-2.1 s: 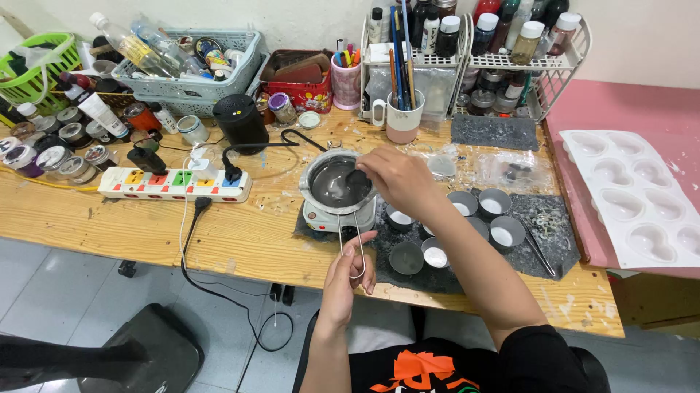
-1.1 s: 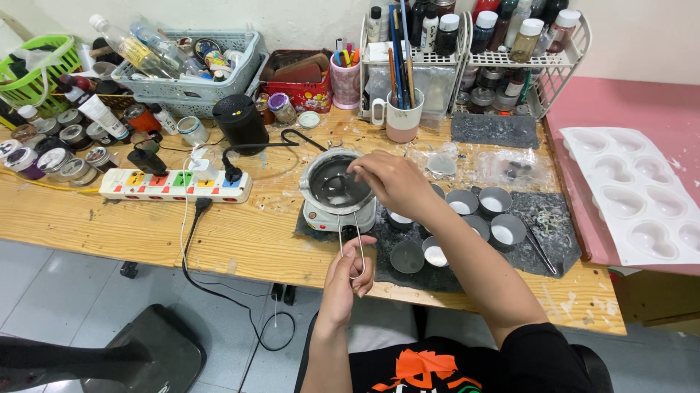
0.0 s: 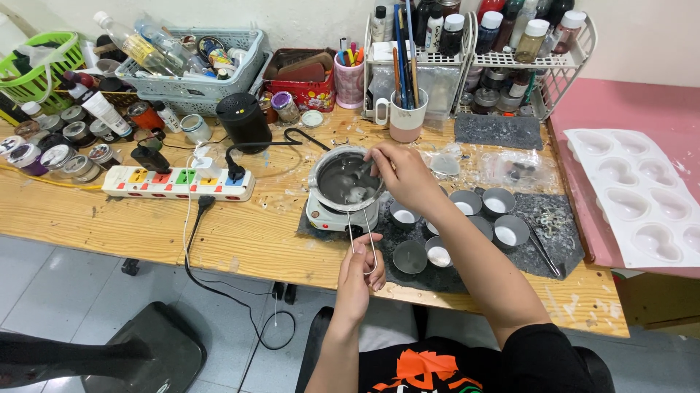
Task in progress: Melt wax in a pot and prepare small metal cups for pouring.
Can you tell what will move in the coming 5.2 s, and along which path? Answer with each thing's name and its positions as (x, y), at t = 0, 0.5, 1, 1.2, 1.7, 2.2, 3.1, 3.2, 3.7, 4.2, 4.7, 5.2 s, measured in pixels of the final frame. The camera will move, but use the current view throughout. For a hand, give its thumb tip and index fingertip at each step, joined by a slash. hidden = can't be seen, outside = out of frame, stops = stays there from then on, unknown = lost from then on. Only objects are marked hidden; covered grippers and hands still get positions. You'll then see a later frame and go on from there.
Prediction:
metal spoon: (361, 172) (365, 178) (353, 177) (360, 188) (361, 173) (381, 167) (378, 163) (369, 164) (368, 170) (354, 163) (353, 159) (352, 148)
left hand: (359, 243)/(381, 240) (343, 229)/(364, 223) (324, 228)/(311, 210) (318, 227)/(301, 212) (366, 247)/(352, 238) (402, 220)/(406, 216) (361, 230)/(389, 231) (354, 232)/(382, 232) (342, 237)/(366, 239) (374, 229)/(393, 237) (370, 221)/(399, 226) (367, 221)/(394, 228)
right hand: (374, 154)/(370, 159) (373, 172)/(371, 167) (377, 185)/(365, 175) (382, 188)/(372, 180) (377, 180)/(370, 172) (394, 162)/(392, 154) (390, 154)/(388, 149) (387, 165)/(382, 158) (379, 162)/(381, 158) (370, 161)/(365, 155) stops

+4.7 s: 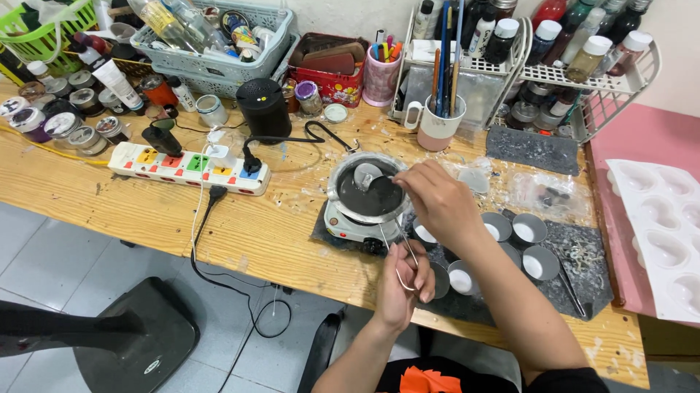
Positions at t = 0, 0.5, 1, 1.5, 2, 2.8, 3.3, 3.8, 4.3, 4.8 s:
metal spoon: (384, 182) (383, 169) (400, 173) (403, 172) (389, 194) (394, 179) (386, 184) (392, 188) (398, 190) (393, 193)
left hand: (390, 245)/(421, 254) (388, 244)/(416, 257) (376, 243)/(406, 251) (360, 240)/(389, 254) (359, 242)/(387, 254) (356, 246)/(388, 253) (349, 246)/(383, 254) (341, 248)/(375, 256) (349, 256)/(373, 268) (355, 268)/(376, 276)
right hand: (401, 186)/(400, 180) (405, 184)/(401, 177) (415, 180)/(414, 178) (435, 162)/(427, 161) (423, 211)/(419, 205) (414, 193)/(411, 184) (416, 190)/(412, 185) (416, 185)/(414, 185) (418, 185)/(413, 184) (409, 193)/(402, 189)

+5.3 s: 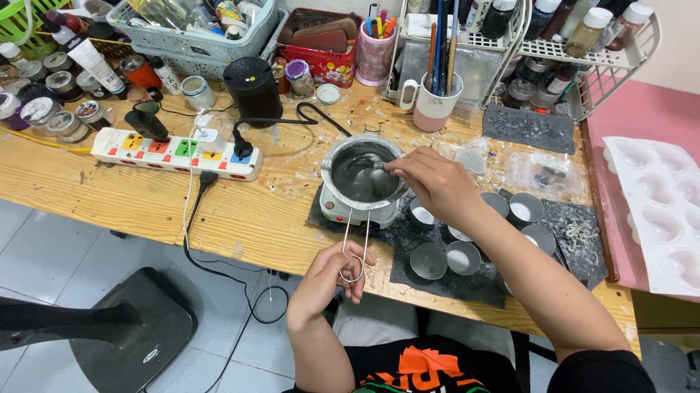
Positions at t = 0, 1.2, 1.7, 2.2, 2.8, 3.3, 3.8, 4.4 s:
metal spoon: (373, 164) (395, 169) (394, 167) (401, 172) (399, 171) (393, 182) (380, 185) hidden
left hand: (346, 256)/(367, 263) (358, 250)/(381, 229) (362, 253)/(360, 226) (332, 234)/(317, 212) (327, 231)/(312, 210) (327, 231)/(314, 209) (327, 232)/(312, 210) (335, 235)/(315, 213)
right hand: (396, 174)/(391, 168) (409, 164)/(406, 162) (412, 164)/(404, 161) (415, 161)/(408, 163) (431, 166)/(422, 164) (409, 185)/(407, 182) (401, 187)/(397, 182) (375, 149)/(383, 150)

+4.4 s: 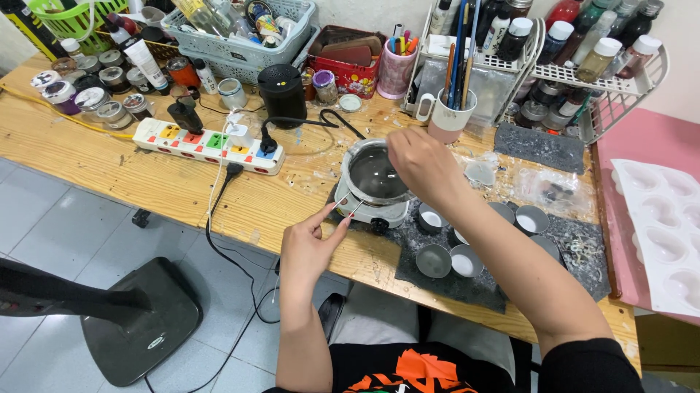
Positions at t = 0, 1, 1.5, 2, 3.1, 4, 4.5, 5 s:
metal spoon: hidden (398, 171) (396, 173) (401, 170) (363, 176) (395, 167) (412, 171) (415, 174)
left hand: (347, 224)/(330, 204) (350, 222)/(333, 203) (350, 223)/(335, 204) (341, 220)/(327, 204) (309, 156)/(308, 166) (312, 178)/(312, 192) (330, 220)/(337, 224) (346, 233)/(349, 228)
right hand: (390, 146)/(398, 147) (429, 165)/(407, 158) (415, 176)/(408, 168) (407, 145)/(410, 147) (367, 166)/(363, 164) (404, 153)/(405, 149) (427, 146)/(420, 152) (430, 172)/(427, 156)

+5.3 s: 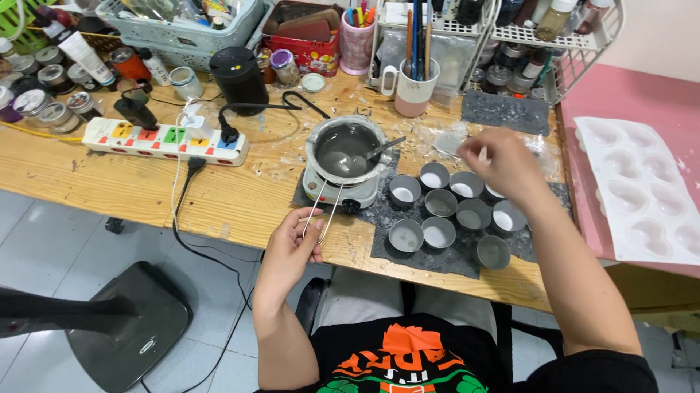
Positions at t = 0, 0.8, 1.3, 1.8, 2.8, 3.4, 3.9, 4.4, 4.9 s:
small metal cup: (441, 203) (463, 168) (356, 147) (348, 140) stops
small metal cup: (493, 252) (493, 252) (493, 252) (493, 252) (495, 252) (538, 248) (534, 244) stops
left hand: (321, 225)/(322, 214) (323, 225)/(323, 214) (323, 226)/(324, 214) (321, 224)/(320, 212) (435, 283)/(435, 273) (487, 279)/(483, 249) (485, 278)/(481, 249) (461, 296)/(452, 256) (457, 291)/(439, 256)
right hand: (460, 154)/(466, 152) (474, 154)/(480, 151) (366, 132)/(370, 130) (424, 142)/(427, 136) (474, 265)/(504, 234) (514, 254)/(556, 234) (512, 249)/(558, 233) (433, 250)/(443, 219) (433, 247)/(439, 232)

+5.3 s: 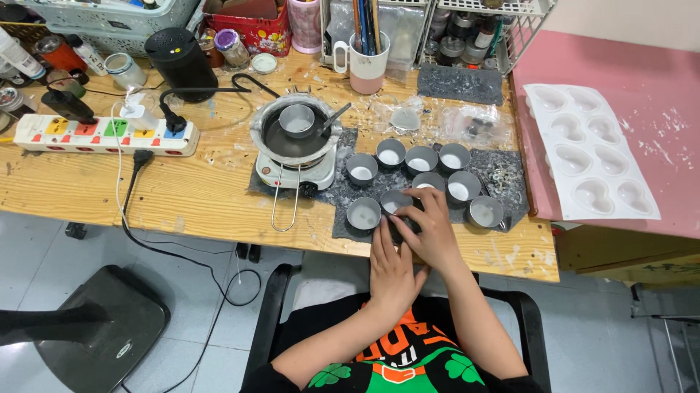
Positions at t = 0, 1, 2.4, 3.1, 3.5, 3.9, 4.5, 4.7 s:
small metal cup: (363, 214) (363, 214) (363, 214) (456, 216) stops
left hand: (425, 266)/(399, 229) (428, 264)/(393, 224) (376, 236)/(378, 229) (377, 222)/(374, 213) (394, 231)/(395, 216) stops
right hand: (394, 222)/(399, 216) (421, 206)/(415, 206) (385, 223)/(385, 209) (449, 234)/(453, 228) (405, 230)/(411, 215) (403, 230)/(407, 220) stops

